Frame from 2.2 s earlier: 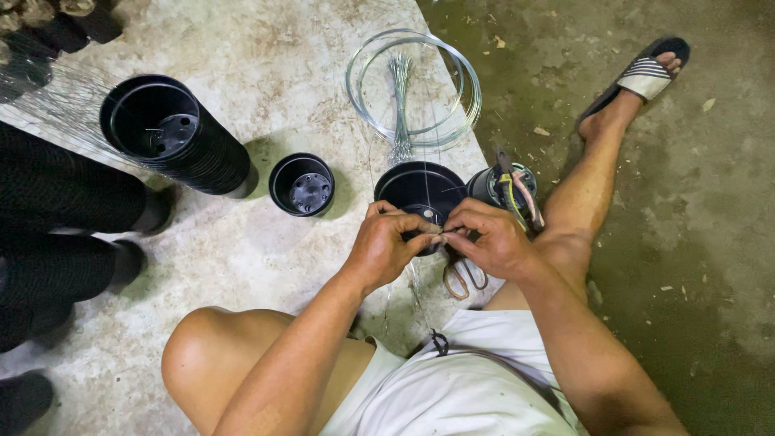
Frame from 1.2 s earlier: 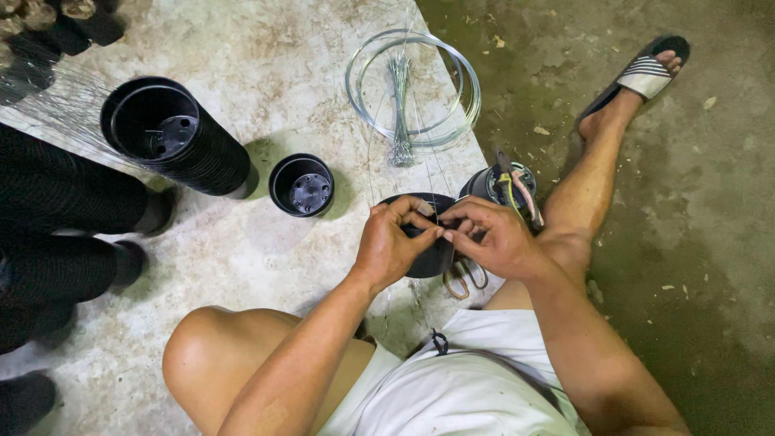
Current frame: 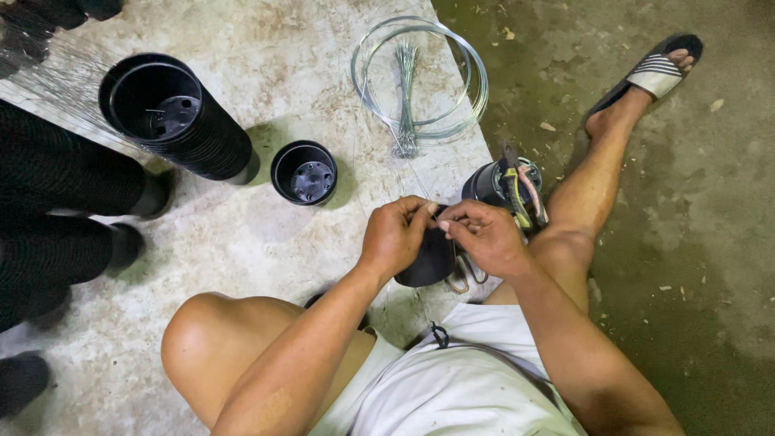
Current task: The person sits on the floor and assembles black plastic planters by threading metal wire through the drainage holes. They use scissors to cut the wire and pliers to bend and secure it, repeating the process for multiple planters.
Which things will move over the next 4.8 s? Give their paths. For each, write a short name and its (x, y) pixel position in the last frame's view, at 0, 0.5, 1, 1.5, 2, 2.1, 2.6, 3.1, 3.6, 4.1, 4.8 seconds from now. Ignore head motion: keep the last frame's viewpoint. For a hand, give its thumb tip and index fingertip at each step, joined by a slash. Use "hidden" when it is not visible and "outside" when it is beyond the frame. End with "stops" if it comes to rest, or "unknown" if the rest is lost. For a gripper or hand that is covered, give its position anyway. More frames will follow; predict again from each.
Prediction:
black plastic planter: (424, 248) (411, 241) (404, 241) (415, 241) (411, 240) (409, 239) (402, 231) (389, 223) (342, 191) (303, 170) (190, 51)
thin wire hanger strands: (426, 188) (419, 181) (415, 181) (417, 182) (372, 176) (372, 176) (384, 182) (370, 184) (287, 151) (273, 80) outside
left hand: (434, 207)/(435, 212) (434, 214)/(434, 214) (435, 216)/(435, 216) (439, 219)/(440, 216) (350, 140)/(350, 123) (354, 144)/(359, 133) (374, 160)/(382, 152) (372, 168)/(381, 165) (276, 133)/(300, 121) (95, 87)/(52, 50) (59, 104)/outside
right hand: (446, 225)/(443, 223) (441, 235)/(440, 234) (434, 233)/(436, 227) (441, 247)/(440, 243) (433, 263)/(433, 257) (430, 263)/(431, 258) (423, 260)/(423, 256) (425, 262)/(417, 218) (373, 241)/(358, 222) (331, 210)/(311, 202) (216, 107)/(191, 96)

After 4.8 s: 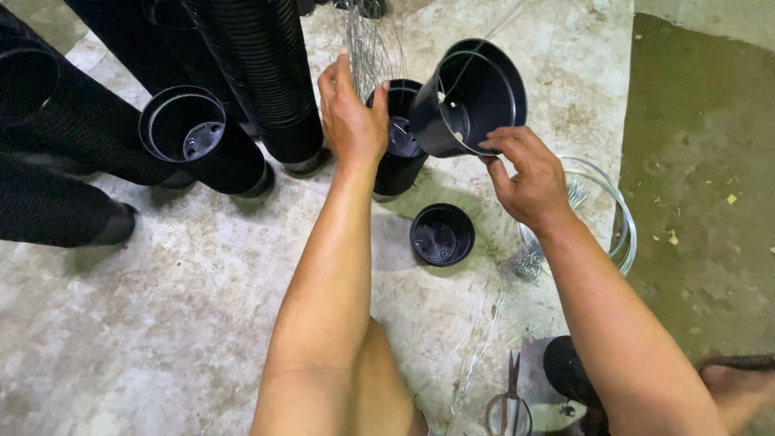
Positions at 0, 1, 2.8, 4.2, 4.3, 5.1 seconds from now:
black plastic planter: (470, 99) (411, 121) (411, 109) stops
thin wire hanger strands: (490, 34) (411, 54) hidden hidden hidden hidden
thin wire hanger strands: hidden hidden (462, 332) (634, 261) (658, 278) (696, 296)
left hand: (384, 86)/(343, 50) (376, 81)/(358, 57) unknown
right hand: (492, 161)/(487, 146) (421, 163)/(428, 158) (459, 342)/(461, 339) (631, 376)/(607, 386) (656, 383)/(627, 392) (697, 402)/(668, 409)

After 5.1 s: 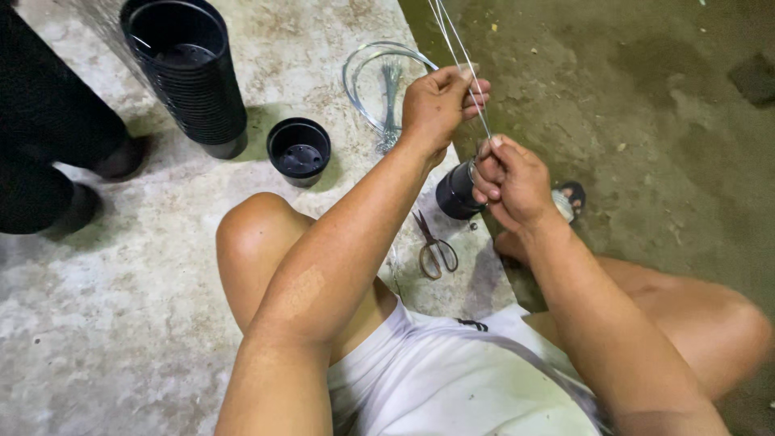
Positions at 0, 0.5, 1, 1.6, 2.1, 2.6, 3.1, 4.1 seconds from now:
thin wire hanger strands: (466, 73) (380, 108) (421, 92) (368, 83) (354, 115) (409, 91) (427, 102) (433, 104)
left hand: (468, 73)/(478, 72) (337, 43)/(345, 44) (445, 135)/(452, 126) (361, 59)/(370, 59) (337, 56)/(345, 55) (404, 83)/(408, 85) (424, 106)/(426, 112) (431, 106)/(433, 102)
right hand: (499, 141)/(488, 156) (465, 201)/(462, 221) (462, 142)/(456, 161) (421, 158)/(421, 176) (402, 197)/(399, 211) (432, 121)/(425, 106) (437, 100)/(433, 102) (444, 114)/(442, 104)

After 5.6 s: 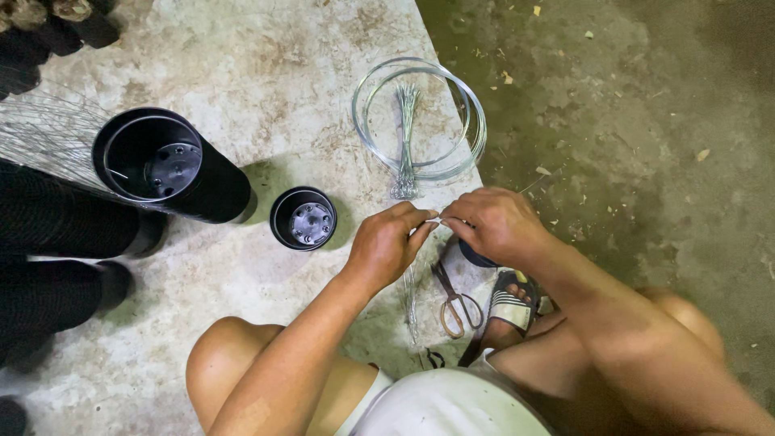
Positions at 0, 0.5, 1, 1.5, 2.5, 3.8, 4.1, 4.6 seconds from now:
thin wire hanger strands: (437, 218) (422, 196) (421, 202) (419, 203) (426, 200) (424, 202) (425, 209) (425, 217)
left hand: (434, 222)/(433, 209) (408, 195)/(407, 185) (411, 200)/(412, 187) (416, 202)/(416, 184) (428, 217)/(429, 183) (420, 207)/(420, 200) stops
right hand: (449, 222)/(447, 213) (448, 218)/(443, 220) (442, 228)/(435, 227) (444, 225)/(438, 222) (454, 220)/(454, 222) (455, 227)/(452, 233) (448, 233)/(442, 234) (449, 225)/(440, 229)

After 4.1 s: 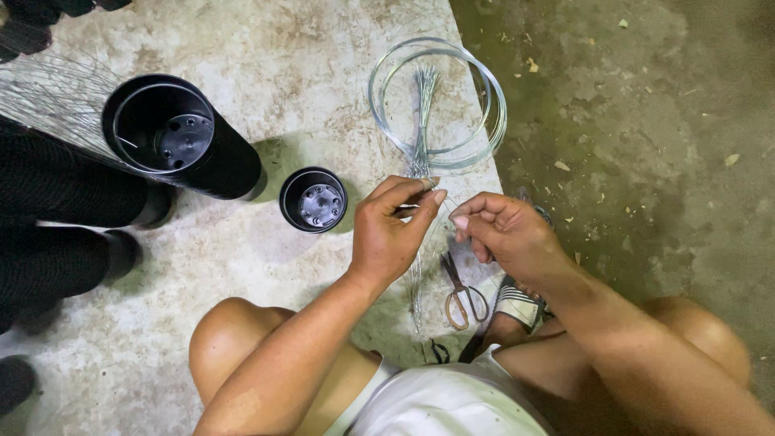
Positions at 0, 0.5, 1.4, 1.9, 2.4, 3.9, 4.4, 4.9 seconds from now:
black plastic planter: (312, 199) (312, 199) (312, 199) (312, 199) (312, 199) (314, 194) (316, 186) (337, 176)
thin wire hanger strands: (441, 197) (440, 206) (449, 194) (447, 194) (433, 190) (518, 89) (529, 96) (514, 72)
left hand: (439, 198)/(433, 185) (436, 201)/(434, 190) (432, 199)/(440, 193) (435, 198)/(435, 190) (414, 180)/(410, 171) (341, 219)/(335, 220) (338, 210)/(338, 216) (356, 183)/(354, 178)
right hand: (462, 224)/(456, 224) (464, 215)/(454, 219) (476, 201)/(468, 207) (471, 207)/(463, 212) (459, 220)/(452, 218) (527, 158)/(523, 151) (532, 160)/(526, 154) (520, 168)/(517, 158)

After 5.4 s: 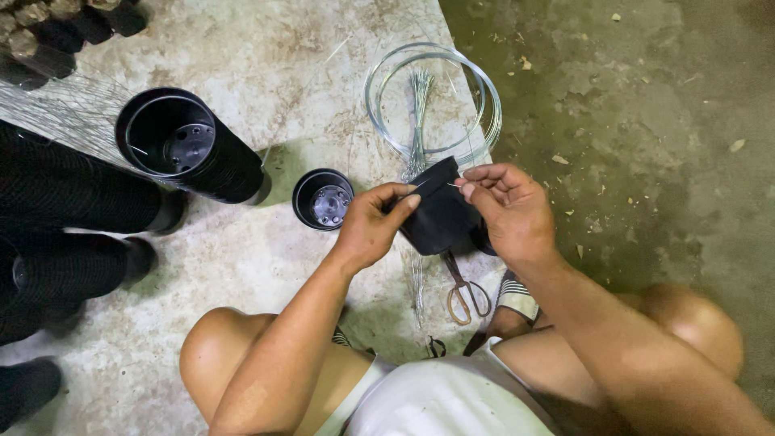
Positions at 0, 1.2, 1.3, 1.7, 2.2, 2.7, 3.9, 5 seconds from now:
black plastic planter: (436, 208) (436, 204) (436, 200) (429, 199) (442, 209) (444, 244) (442, 220) (438, 220)
thin wire hanger strands: (454, 97) (388, 60) (390, 65) (386, 80) (407, 86) (445, 71) (352, 155) (355, 163)
left hand: (415, 201)/(419, 196) (419, 209)/(418, 203) (419, 210)/(417, 203) (418, 212)/(416, 204) (421, 224)/(429, 201) (417, 227)/(416, 219) (433, 218)/(434, 207) (436, 220)/(433, 205)
right hand: (469, 185)/(469, 176) (475, 192)/(476, 183) (475, 192)/(476, 183) (476, 190)/(475, 181) (482, 183)/(483, 174) (493, 176)/(495, 167) (459, 199)/(461, 190) (452, 202)/(455, 195)

